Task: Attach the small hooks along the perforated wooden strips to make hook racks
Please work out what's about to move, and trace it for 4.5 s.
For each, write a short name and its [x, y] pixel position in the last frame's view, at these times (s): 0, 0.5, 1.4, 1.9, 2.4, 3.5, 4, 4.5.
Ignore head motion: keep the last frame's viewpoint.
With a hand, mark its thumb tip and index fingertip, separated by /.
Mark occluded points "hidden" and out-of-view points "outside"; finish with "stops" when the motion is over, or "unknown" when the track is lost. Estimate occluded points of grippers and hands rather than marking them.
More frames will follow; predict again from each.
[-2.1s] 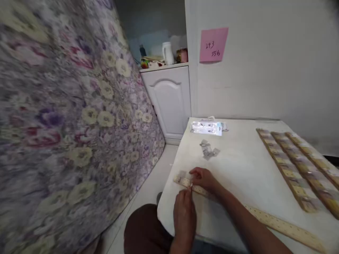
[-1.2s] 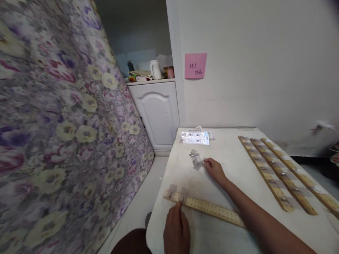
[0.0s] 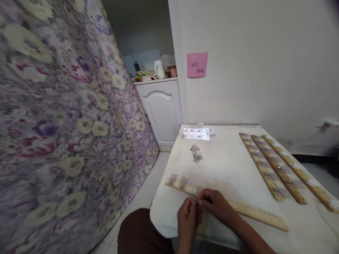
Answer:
clear adhesive hook: [197, 201] [200, 201] [194, 187] stops
left hand: [197, 199]/[199, 210] [199, 202]/[200, 212] [190, 205]/[193, 196] [191, 209]/[195, 195] stops
right hand: [200, 203]/[199, 205] [204, 195]/[203, 194] [197, 183]/[197, 187] [198, 182]/[198, 186] [197, 183]/[197, 186] [195, 185]/[195, 186] [195, 188]/[196, 185] [196, 188]/[196, 185]

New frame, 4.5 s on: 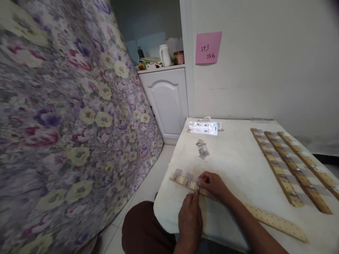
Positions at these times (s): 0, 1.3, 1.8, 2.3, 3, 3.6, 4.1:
right hand: [200, 185]/[200, 181] [208, 166]/[206, 167] [201, 179]/[200, 180] [201, 180]/[199, 181] [200, 179]/[199, 181] [199, 185]/[200, 180] [199, 186]/[200, 180]

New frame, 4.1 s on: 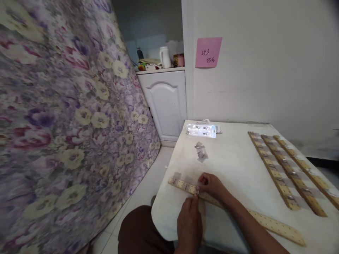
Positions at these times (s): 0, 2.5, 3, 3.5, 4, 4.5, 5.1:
clear adhesive hook: [199, 145] [199, 145] [193, 145] [211, 170] [224, 230] [238, 243] [228, 223]
right hand: [199, 190]/[200, 184] [211, 169]/[211, 167] [197, 149]/[198, 150] [210, 171]/[211, 173] [217, 218]/[220, 222] [225, 214]/[222, 206] [221, 206]/[223, 204]

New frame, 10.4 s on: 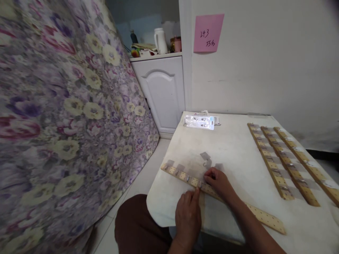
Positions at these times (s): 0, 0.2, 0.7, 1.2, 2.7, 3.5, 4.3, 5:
clear adhesive hook: [218, 167] [218, 167] [218, 167] [218, 167] [218, 167] [218, 167] [218, 168] [227, 186]
left hand: [193, 204]/[199, 189] [194, 204]/[200, 190] [193, 203]/[200, 190] [193, 204]/[199, 189] [192, 204]/[199, 190] [192, 204]/[197, 193] [192, 205]/[199, 200] [204, 208]/[204, 198]
right hand: [206, 177]/[206, 178] [206, 177]/[207, 178] [206, 178]/[206, 178] [206, 177]/[206, 177] [202, 182]/[203, 177] [225, 194]/[225, 188] [225, 172]/[225, 174] [234, 185]/[235, 191]

